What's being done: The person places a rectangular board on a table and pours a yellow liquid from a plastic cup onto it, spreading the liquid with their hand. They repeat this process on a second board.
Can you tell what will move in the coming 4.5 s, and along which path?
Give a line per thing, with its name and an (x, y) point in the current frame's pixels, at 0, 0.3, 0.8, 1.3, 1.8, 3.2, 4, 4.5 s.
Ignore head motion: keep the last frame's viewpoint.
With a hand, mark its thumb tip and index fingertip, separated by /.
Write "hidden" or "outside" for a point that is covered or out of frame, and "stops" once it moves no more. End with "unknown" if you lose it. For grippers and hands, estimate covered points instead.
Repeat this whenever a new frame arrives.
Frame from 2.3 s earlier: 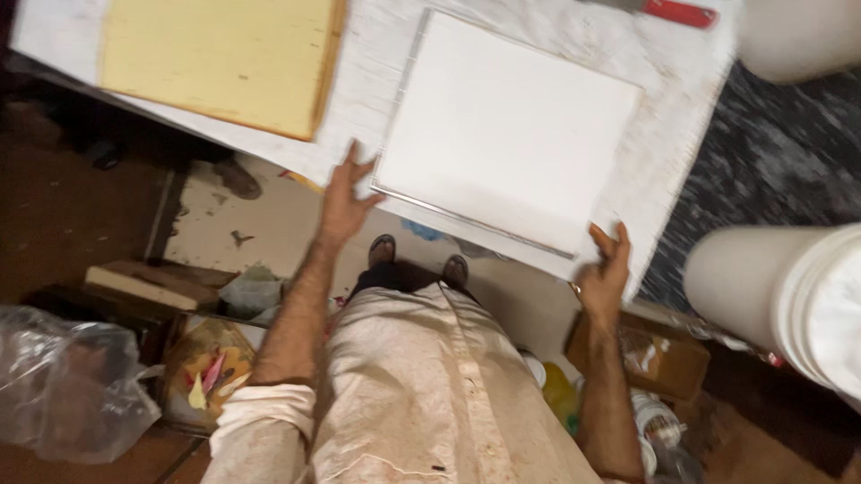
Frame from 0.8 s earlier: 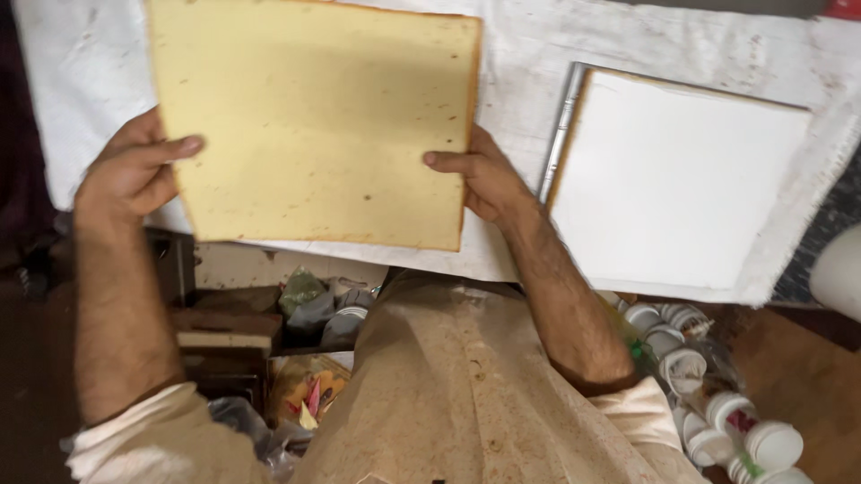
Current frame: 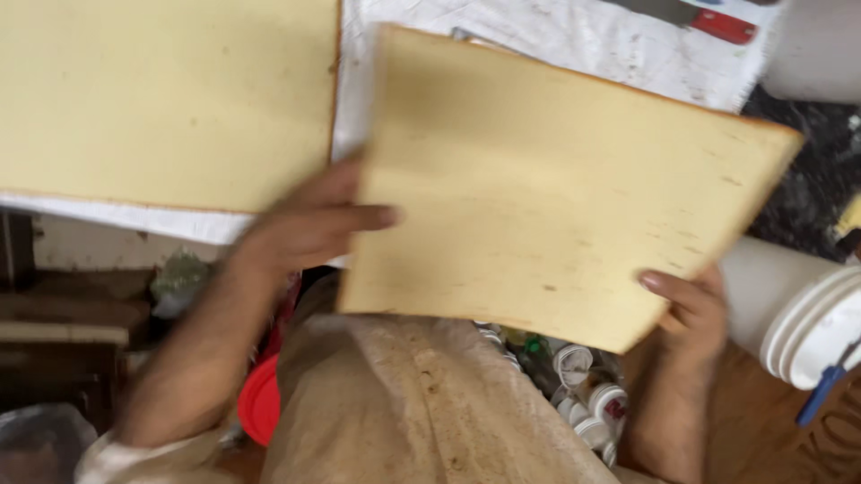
rectangular yellow sponge cake sheet: (545, 195) (616, 192) (600, 183) (595, 180) (570, 172) (497, 147) (543, 129) (527, 137)
left hand: (391, 222)/(406, 151) (504, 210)/(510, 145) (497, 195)/(496, 143) (498, 191)/(497, 149) (466, 202)/(447, 151) (530, 266)/(565, 212) (616, 132)/(627, 73) (650, 44)/(623, 43)
right hand: (647, 280)/(657, 234) (700, 276)/(719, 230) (682, 261)/(702, 218) (670, 251)/(687, 207) (653, 234)/(680, 200) (618, 251)/(609, 212) (599, 243)/(627, 208) (537, 201)/(593, 158)

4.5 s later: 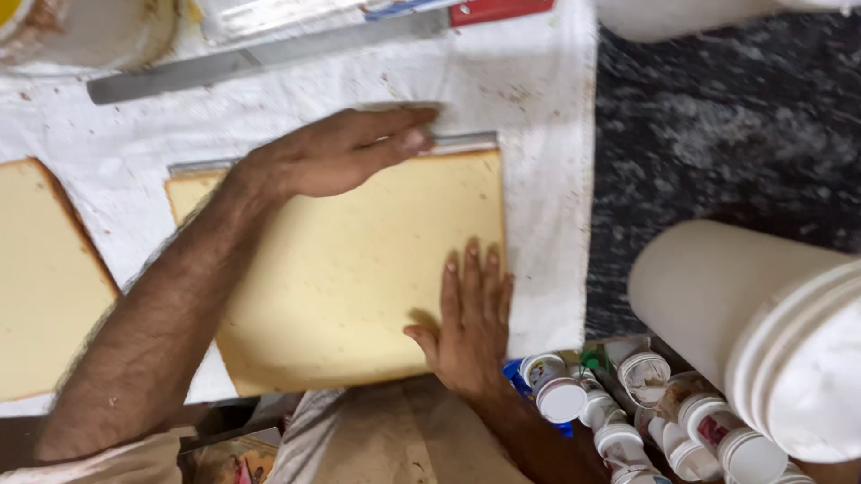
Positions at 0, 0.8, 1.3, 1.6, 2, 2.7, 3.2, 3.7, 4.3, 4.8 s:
rectangular yellow sponge cake sheet: (352, 269) (313, 244) (312, 246) (346, 257) (312, 251) (234, 260) (254, 302) (302, 315) (348, 281) (317, 324)
left hand: (422, 138)/(434, 113) (423, 103)/(478, 116) (408, 100)/(460, 113) unknown
right hand: (404, 324)/(451, 258) (379, 286)/(434, 224) (364, 285)/(413, 214) (346, 294)/(395, 220) (342, 291)/(389, 210) (292, 295)/(310, 210) (276, 272)/(278, 184) (351, 255)/(380, 179) (549, 258)/(546, 207) (542, 262)/(521, 220)

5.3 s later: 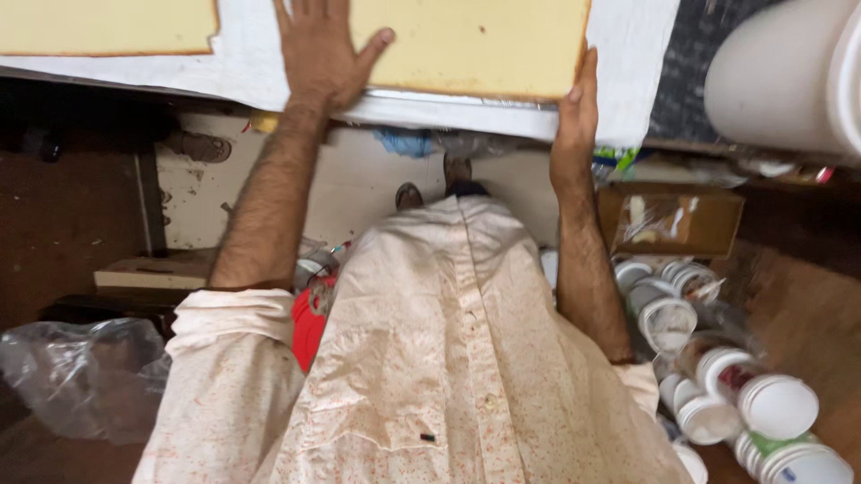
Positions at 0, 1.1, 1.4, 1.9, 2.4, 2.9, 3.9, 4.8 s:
rectangular yellow sponge cake sheet: (464, 38) outside stops
small white bucket of yellow syrup: outside outside outside outside outside outside (807, 34) (807, 34)
small clear plastic cup: outside outside outside outside outside outside (761, 71) (815, 61)
large white bucket of whipped cream: (791, 74) outside outside outside stops
left hand: (395, 29)/outside (452, 95)/(444, 48) (321, 69)/(310, 36) outside outside outside (674, 90)/(687, 25) (450, 62)/outside
right hand: (575, 85)/(596, 45) outside outside (808, 120)/(777, 117) (633, 96)/(632, 65) outside (767, 88)/(763, 58) (851, 89)/outside

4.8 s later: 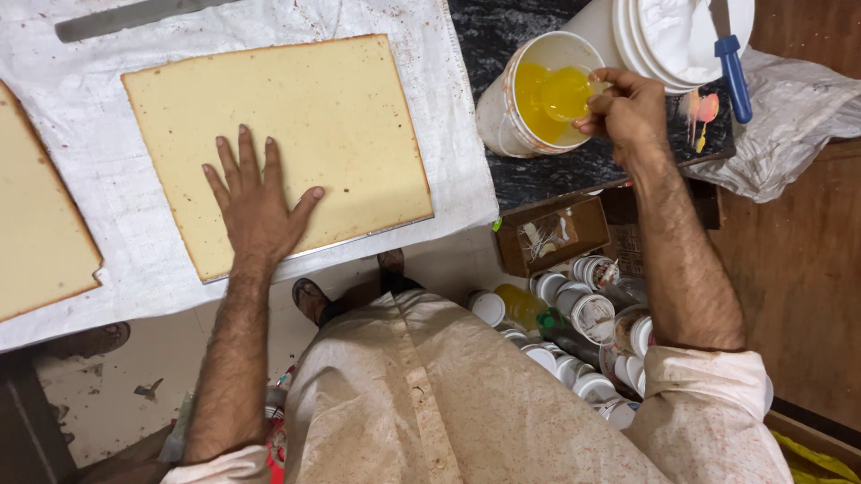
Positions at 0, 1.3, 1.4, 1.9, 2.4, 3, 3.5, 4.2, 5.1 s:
small clear plastic cup: (566, 94) (545, 95) (552, 95) (602, 67) (453, 106) (363, 134) (340, 73) (311, 10) (344, 10)
left hand: (324, 189)/(266, 141) (224, 253)/(157, 233) (217, 254)/(152, 236) (217, 255)/(149, 232) (283, 253)/(191, 215) (306, 230)/(205, 182) (291, 203)/(197, 153) (266, 141)/(171, 87) (324, 159)/(225, 96)
right hand: (598, 100)/(596, 74) (573, 99)/(568, 75) (581, 99)/(580, 74) (634, 76)/(631, 43) (452, 118)/(434, 96) (310, 161)/(295, 134) (271, 100)/(253, 75) (221, 1)/outside outside

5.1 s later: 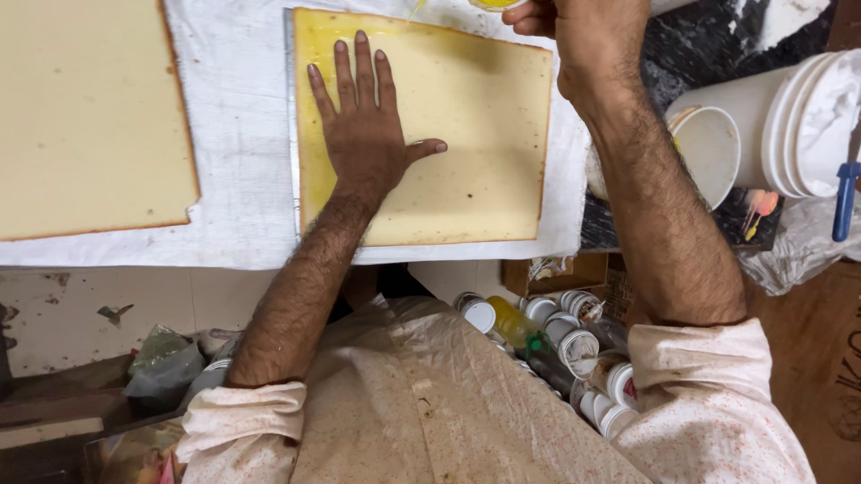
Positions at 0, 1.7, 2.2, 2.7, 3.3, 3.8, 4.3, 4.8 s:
small clear plastic cup: (495, 4) (471, 19) (608, 47) (490, 27) (558, 74) (673, 137) (627, 165) (630, 159)
left hand: (443, 148)/(375, 53) (403, 118)/(319, 21) (504, 224)/(490, 123) (426, 180)/(358, 93) (477, 178)/(436, 74) (440, 256)/(414, 158) (420, 275)/(390, 181) (435, 251)/(391, 165)
right hand: outside outside/(516, 4) (659, 30)/(648, 44) (528, 17)/(543, 32) (550, 87)/(552, 77) (685, 142)/(701, 120) (620, 184)/(612, 164) (635, 169)/(623, 147)

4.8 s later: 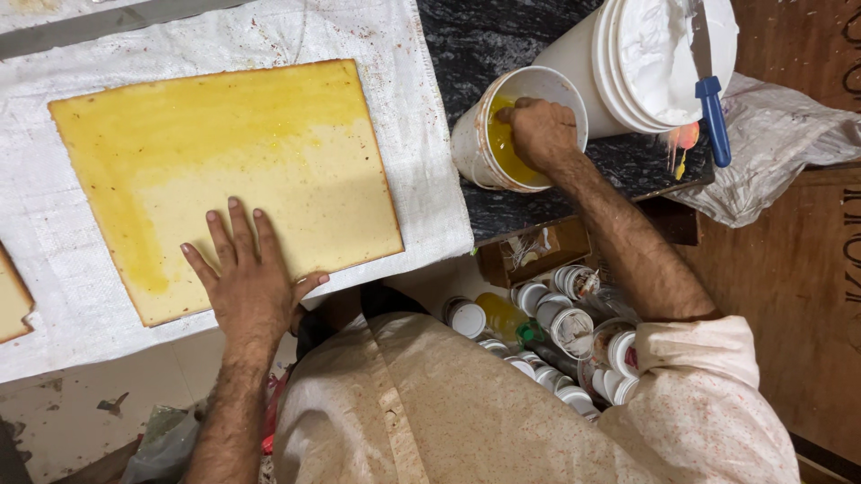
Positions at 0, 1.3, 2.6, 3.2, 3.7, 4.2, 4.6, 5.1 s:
small clear plastic cup: (509, 124) (585, 92) (240, 91) (417, 69) (323, 93) (295, 111) (430, 91) (316, 126)
left hand: (329, 279)/(255, 212) (345, 271)/(280, 200) (260, 201)/(148, 135) (393, 234)/(338, 141) (290, 225)/(184, 162) (293, 215)/(182, 147) (413, 256)/(364, 164) (310, 246)/(209, 188)
right hand: (516, 132)/(498, 114) (614, 103)/(608, 79) (269, 74)/(256, 50) (444, 60)/(440, 37) (351, 78)/(341, 54) (323, 93)/(315, 74) (458, 84)/(451, 63) (347, 116)/(336, 93)

